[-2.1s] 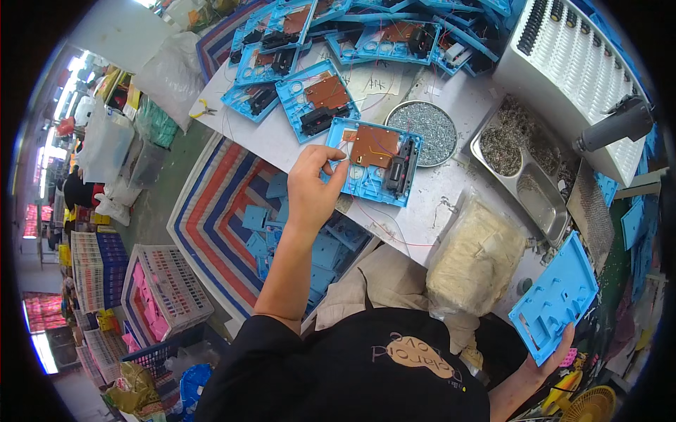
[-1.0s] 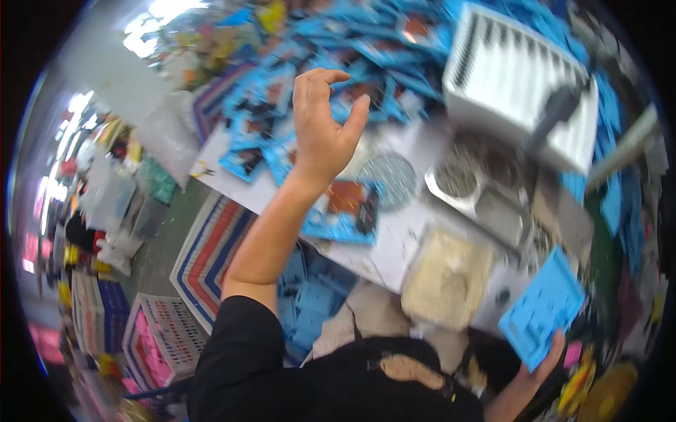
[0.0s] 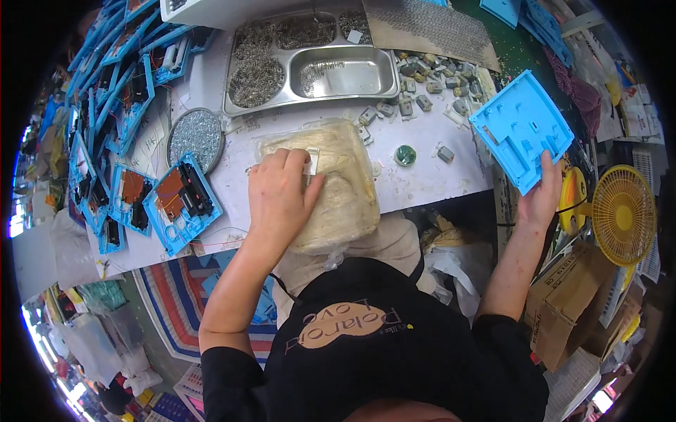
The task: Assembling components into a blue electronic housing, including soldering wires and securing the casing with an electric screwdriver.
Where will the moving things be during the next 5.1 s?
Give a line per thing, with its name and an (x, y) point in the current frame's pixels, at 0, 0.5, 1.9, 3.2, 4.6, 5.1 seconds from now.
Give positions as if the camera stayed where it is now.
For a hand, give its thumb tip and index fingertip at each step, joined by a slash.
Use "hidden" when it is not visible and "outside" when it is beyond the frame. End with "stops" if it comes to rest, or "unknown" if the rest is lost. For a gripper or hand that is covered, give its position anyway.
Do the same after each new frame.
blue plastic cover: (522, 131) (502, 125) (479, 112) stops
blue housing with circuit board: (183, 203) (183, 203) (250, 147) (320, 184) stops
white plastic latch with spring: (312, 161) hidden (394, 128) stops
left hand: (319, 177)/(304, 163) (388, 146)/(385, 135) (217, 224)/(212, 196) (312, 253)/(310, 245) (303, 257)/(303, 242) (302, 254)/(302, 242)
right hand: (548, 152)/(544, 136) (523, 140)/(520, 129) (281, 259)/(256, 223) (351, 150)/(357, 139) (323, 248)/(311, 235) (378, 194)/(366, 185)

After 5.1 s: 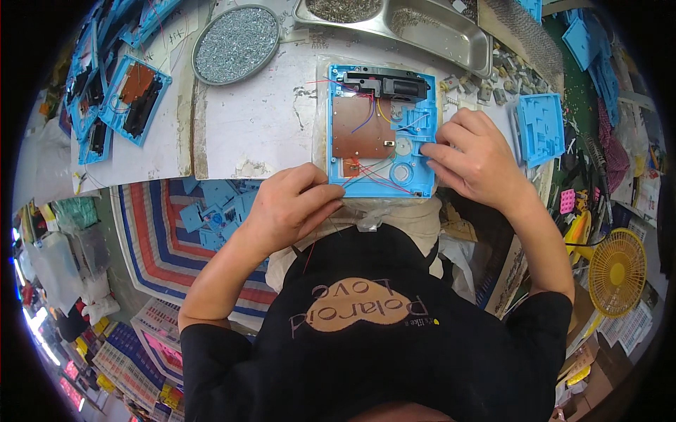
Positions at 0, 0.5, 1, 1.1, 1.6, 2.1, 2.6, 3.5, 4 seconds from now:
blue plastic cover: (540, 128) (540, 128) (540, 128) (540, 128) (540, 128) (540, 128) (540, 128) (543, 123) (611, 163)
left hand: (330, 204)/(338, 191) (330, 207)/(335, 194) (322, 206)/(330, 192) (319, 206)/(328, 192) (318, 210)/(329, 195) (320, 210)/(328, 194) (305, 204)/(314, 191) (306, 205)/(318, 189) (312, 204)/(322, 190)
right hand: (437, 165)/(430, 151) (465, 236)/(461, 224) (512, 164)/(517, 150) (508, 164)/(514, 150) (518, 166)/(520, 157) (516, 176)/(516, 165) (505, 189)/(506, 182) (523, 164)/(536, 155) (583, 224)/(594, 211)

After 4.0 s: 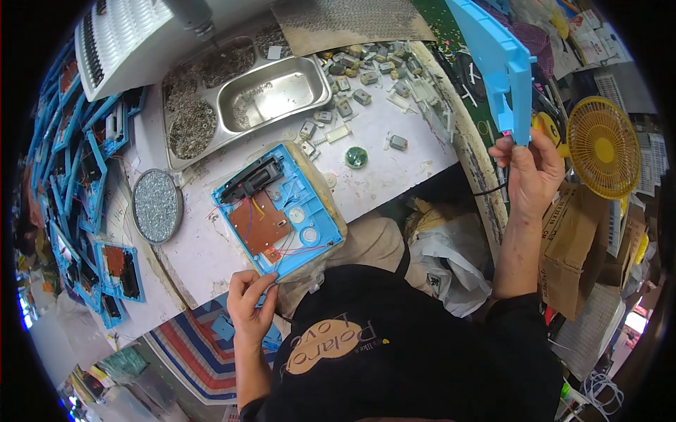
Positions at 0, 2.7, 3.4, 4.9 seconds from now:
blue plastic cover: (499, 63) (186, 255) stops
white plastic latch with spring: (338, 133) (338, 133) (338, 133) (338, 202)
left hand: (274, 288)/(271, 276) (191, 300)/(169, 293) (270, 285)/(257, 266) (295, 207)/(285, 193)
right hand: (514, 150)/(518, 126) (327, 233)/(317, 225) (364, 151)/(356, 136) (361, 202)/(345, 187)

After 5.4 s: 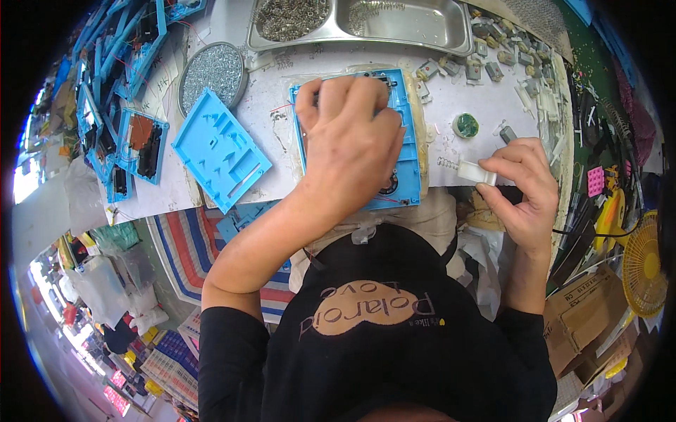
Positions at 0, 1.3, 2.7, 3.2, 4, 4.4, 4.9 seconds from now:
white plastic latch with spring: (475, 173) (391, 155) stops
small grey motor: hidden hidden hidden (514, 91) (444, 214) (468, 104) (462, 89)
small grey motor: (508, 135) (508, 135) (508, 135) (508, 135) (508, 135) (509, 139) (482, 154)
left hand: (393, 135)/(391, 126) (358, 151)/(355, 140) (213, 179)/(199, 170) (264, 193)/(258, 182) (423, 219)/(422, 207) (457, 106)/(448, 99) (373, 52)/(367, 32)
right hand: (480, 186)/(486, 164) (418, 166)/(409, 148) (544, 143)/(546, 136) (514, 94)/(517, 83) (451, 225)/(464, 195) (507, 152)/(517, 134) (479, 167)/(487, 143)

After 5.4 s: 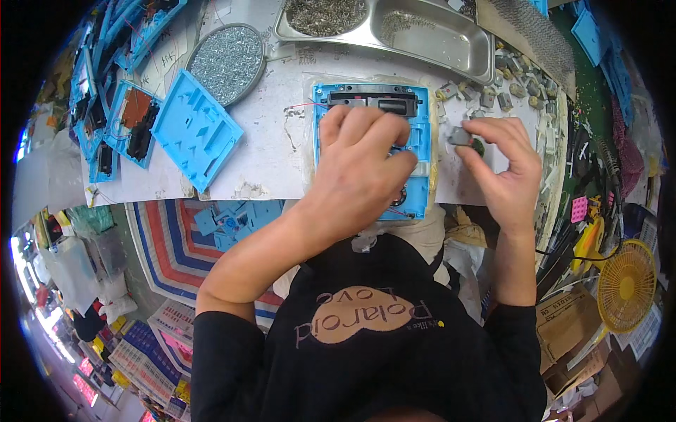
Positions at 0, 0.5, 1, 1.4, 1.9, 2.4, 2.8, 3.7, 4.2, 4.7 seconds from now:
small grey motor: (459, 137) (417, 137) (420, 137) (416, 137) stops
black soldering iron: hidden hidden hidden hidden hidden hidden hidden (511, 195) (499, 191) (494, 195)
left hand: (397, 173)/(407, 163) (364, 195)/(377, 182) (330, 176)/(317, 145) (361, 164)/(360, 155) (393, 132)/(407, 112) (394, 136)/(396, 126) (397, 142)/(399, 134) (396, 142)/(398, 131) stops
right hand: (462, 151)/(466, 128) (429, 148)/(428, 131) (438, 149)/(433, 127) (390, 152)/(370, 131) (413, 130)/(417, 123) (499, 156)/(507, 154) (613, 204)/(611, 198) (490, 211)/(504, 191) (472, 199)/(487, 182) (471, 201)/(483, 187)

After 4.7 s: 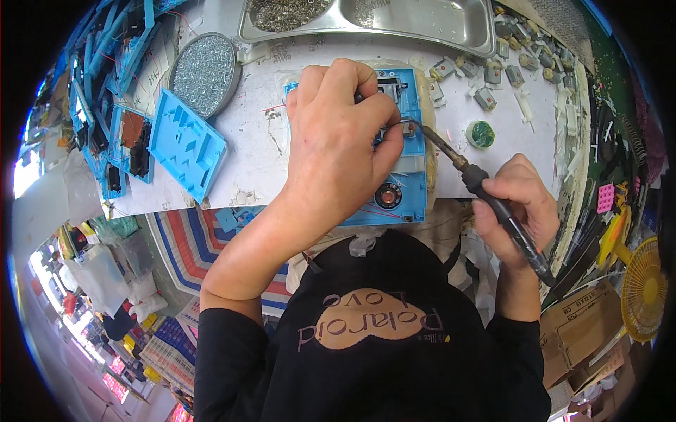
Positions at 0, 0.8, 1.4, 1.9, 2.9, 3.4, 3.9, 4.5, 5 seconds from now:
black soldering iron: (493, 200) (502, 197) (510, 199) (492, 201) (506, 201) (509, 200) (509, 200) (509, 200) (496, 212)
left hand: (387, 129)/(388, 118) (387, 129)/(388, 119) (382, 132)/(385, 120) (384, 129)/(385, 119) (386, 133)/(386, 121) (384, 129)/(385, 119) (385, 131)/(386, 118) (380, 134)/(386, 126) (386, 139)/(395, 136)
right hand: (477, 198)/(489, 182) (482, 197)/(496, 176) (490, 197)/(508, 180) (474, 199)/(488, 182) (486, 199)/(502, 183) (490, 198)/(507, 180) (489, 198)/(507, 181) (489, 200)/(507, 181) (477, 208)/(493, 194)

